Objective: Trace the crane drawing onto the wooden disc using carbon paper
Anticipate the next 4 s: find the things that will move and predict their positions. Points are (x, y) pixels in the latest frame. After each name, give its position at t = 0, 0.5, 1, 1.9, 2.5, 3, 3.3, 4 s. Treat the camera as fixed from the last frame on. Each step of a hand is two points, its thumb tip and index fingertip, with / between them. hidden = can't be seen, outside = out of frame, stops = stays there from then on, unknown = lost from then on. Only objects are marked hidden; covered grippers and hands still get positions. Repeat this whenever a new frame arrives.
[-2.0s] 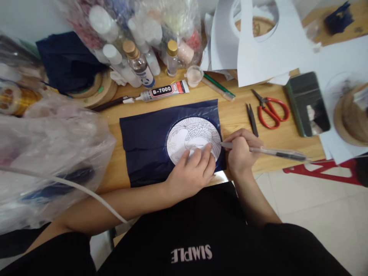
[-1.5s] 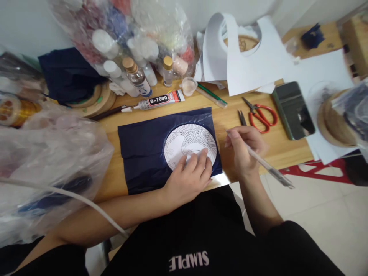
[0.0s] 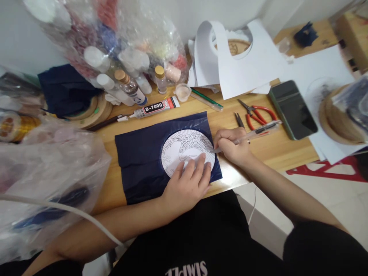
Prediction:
clear ballpoint pen: (248, 136) (249, 135) (247, 134) (258, 134) (258, 165) (254, 164) (256, 163) (263, 169)
right hand: (218, 141)/(217, 150) (219, 142)/(218, 151) (218, 142)/(221, 151) (222, 136)/(220, 145) (229, 152)/(220, 154) (225, 150)/(216, 153) (227, 151)/(218, 153) (233, 154)/(223, 154)

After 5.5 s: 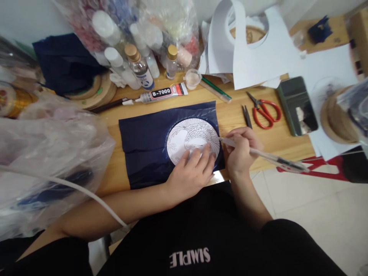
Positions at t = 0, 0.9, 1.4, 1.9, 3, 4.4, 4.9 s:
clear ballpoint pen: (263, 154) (252, 151) (253, 151) (253, 151) (255, 151) (261, 152) (261, 153)
right hand: (235, 135)/(228, 138) (225, 139)/(218, 141) (226, 139)/(218, 142) (227, 139)/(218, 141) (229, 140)/(220, 142) (231, 142)/(222, 145) (232, 142)/(222, 145)

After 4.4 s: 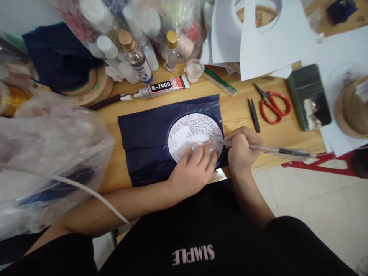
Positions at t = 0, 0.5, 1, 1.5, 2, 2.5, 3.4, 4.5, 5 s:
clear ballpoint pen: (269, 149) (268, 149) (269, 150) (271, 150) (272, 150) (271, 148) (279, 154) (261, 150) (263, 151)
right hand: (236, 138)/(226, 141) (237, 138)/(226, 142) (236, 139)/(227, 144) (237, 140)/(229, 146) (237, 140)/(229, 146) (237, 141)/(231, 148) (245, 141)/(236, 144) (232, 136)/(224, 138) (234, 137)/(225, 140)

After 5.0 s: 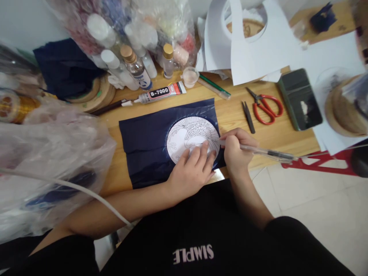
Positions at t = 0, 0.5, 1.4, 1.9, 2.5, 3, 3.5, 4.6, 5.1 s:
clear ballpoint pen: (256, 150) (258, 150) (262, 152) (263, 153) (264, 154) (265, 154) (267, 154) (258, 150) (261, 153)
right hand: (229, 138)/(221, 141) (231, 139)/(222, 141) (234, 140)/(224, 143) (234, 141)/(226, 145) (236, 142)/(227, 147) (239, 143)/(229, 147) (237, 143)/(228, 147) (229, 138)/(220, 140) (232, 139)/(223, 141)

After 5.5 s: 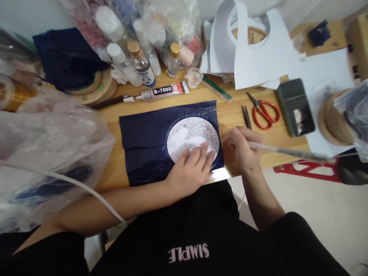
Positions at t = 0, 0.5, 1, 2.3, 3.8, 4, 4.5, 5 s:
clear ballpoint pen: (277, 150) (264, 144) (269, 141) (267, 144) (255, 137) (256, 137) stops
right hand: (231, 130)/(224, 144) (228, 141)/(222, 146) (232, 138)/(227, 144) (228, 129)/(228, 128) (222, 133)/(216, 138) (222, 133)/(216, 139) stops

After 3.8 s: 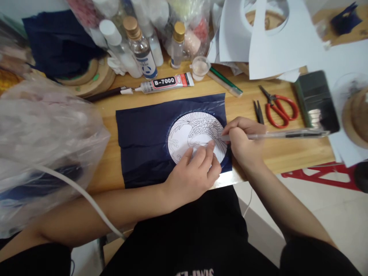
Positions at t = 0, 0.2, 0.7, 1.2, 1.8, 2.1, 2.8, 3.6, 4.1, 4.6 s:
clear ballpoint pen: (273, 136) (275, 135) (275, 134) (277, 134) (279, 135) (279, 135) (282, 135) (278, 137) stops
right hand: (231, 131)/(224, 136) (232, 131)/(225, 138) (232, 131)/(226, 140) (232, 132)/(226, 141) (232, 132)/(229, 143) (232, 133)/(228, 143) (233, 135)/(229, 146) (232, 138)/(232, 150) (232, 140)/(237, 153) (232, 142)/(237, 155)

